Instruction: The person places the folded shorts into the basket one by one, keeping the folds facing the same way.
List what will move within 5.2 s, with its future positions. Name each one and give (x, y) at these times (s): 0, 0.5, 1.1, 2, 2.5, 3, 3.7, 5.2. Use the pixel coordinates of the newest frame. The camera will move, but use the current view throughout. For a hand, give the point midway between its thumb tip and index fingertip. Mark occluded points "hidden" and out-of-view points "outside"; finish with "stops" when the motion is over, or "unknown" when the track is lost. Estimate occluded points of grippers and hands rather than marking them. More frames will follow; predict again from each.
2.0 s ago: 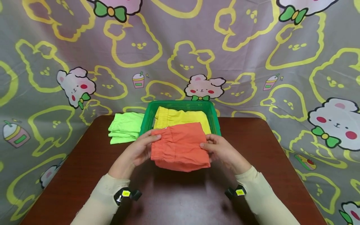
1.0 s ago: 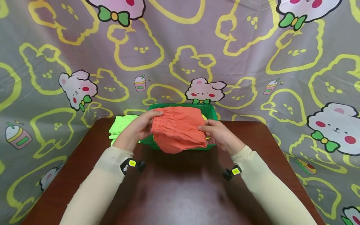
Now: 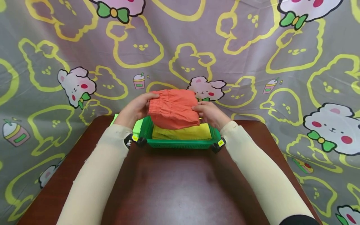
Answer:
folded orange shorts: (174, 109) (174, 109) (179, 115) (185, 124) (184, 125) stops
left hand: (160, 96) (162, 96) (168, 103) (175, 114) (173, 115) (173, 117) (172, 115) (169, 114)
right hand: (191, 107) (189, 109) (194, 116) (201, 128) (203, 129) (202, 127) (201, 125) (199, 127)

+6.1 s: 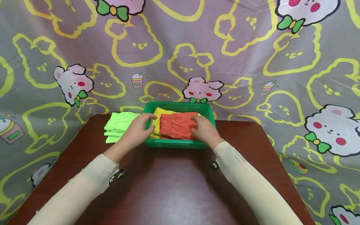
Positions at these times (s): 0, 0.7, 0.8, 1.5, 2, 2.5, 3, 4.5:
folded neon green shorts: (121, 126) (121, 126) (121, 126) (121, 126) (121, 126) (124, 125) (123, 126) (123, 133)
left hand: (155, 122) (130, 126) (128, 125) (126, 127) (127, 126) (128, 129) (129, 132) (127, 144)
right hand: (191, 125) (187, 126) (186, 127) (174, 133) (161, 143) (152, 152) (148, 157) (149, 169)

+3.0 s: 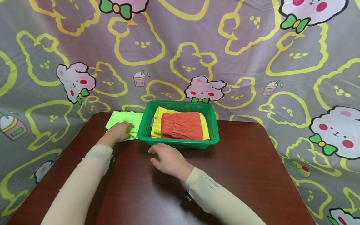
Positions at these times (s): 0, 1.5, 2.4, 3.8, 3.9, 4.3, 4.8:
folded neon green shorts: (125, 124) (124, 132) (123, 137) (122, 150) (123, 151) (124, 156) (125, 157)
left hand: (131, 131) (129, 143) (128, 148) (128, 162) (128, 163) (128, 168) (128, 169)
right hand: (150, 156) (150, 169) (146, 168) (138, 163) (138, 162) (137, 162) (140, 166)

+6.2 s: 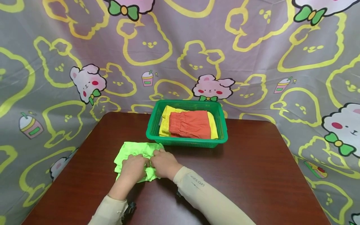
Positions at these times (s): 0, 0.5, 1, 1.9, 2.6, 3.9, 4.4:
folded neon green shorts: (138, 159) (144, 161) (148, 161) (158, 162) (166, 163) (182, 163) (184, 164)
left hand: (145, 172) (150, 173) (155, 173) (166, 175) (175, 172) (191, 171) (187, 169)
right hand: (156, 171) (162, 173) (167, 173) (177, 174) (186, 175) (203, 174) (203, 174)

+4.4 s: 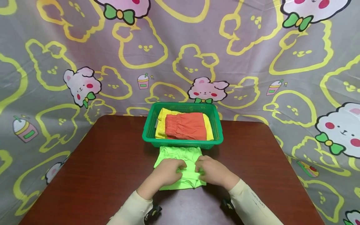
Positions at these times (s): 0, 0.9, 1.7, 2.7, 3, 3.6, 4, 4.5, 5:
left hand: (183, 171) (162, 151) (165, 157) (163, 155) (167, 156) stops
right hand: (199, 176) (199, 162) stops

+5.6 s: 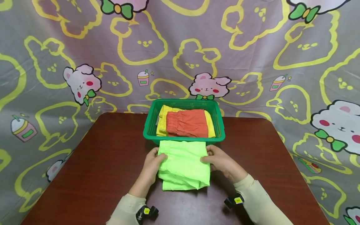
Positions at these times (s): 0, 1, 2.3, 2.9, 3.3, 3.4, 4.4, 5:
folded neon green shorts: (184, 164) (184, 158) (181, 137) (184, 124) (186, 116) (185, 115) (189, 112) (190, 116)
left hand: (166, 155) (164, 150) (159, 123) (165, 110) (166, 101) (167, 99) (172, 98) (173, 103)
right hand: (202, 157) (204, 149) (203, 130) (205, 119) (206, 112) (207, 111) (208, 109) (208, 113)

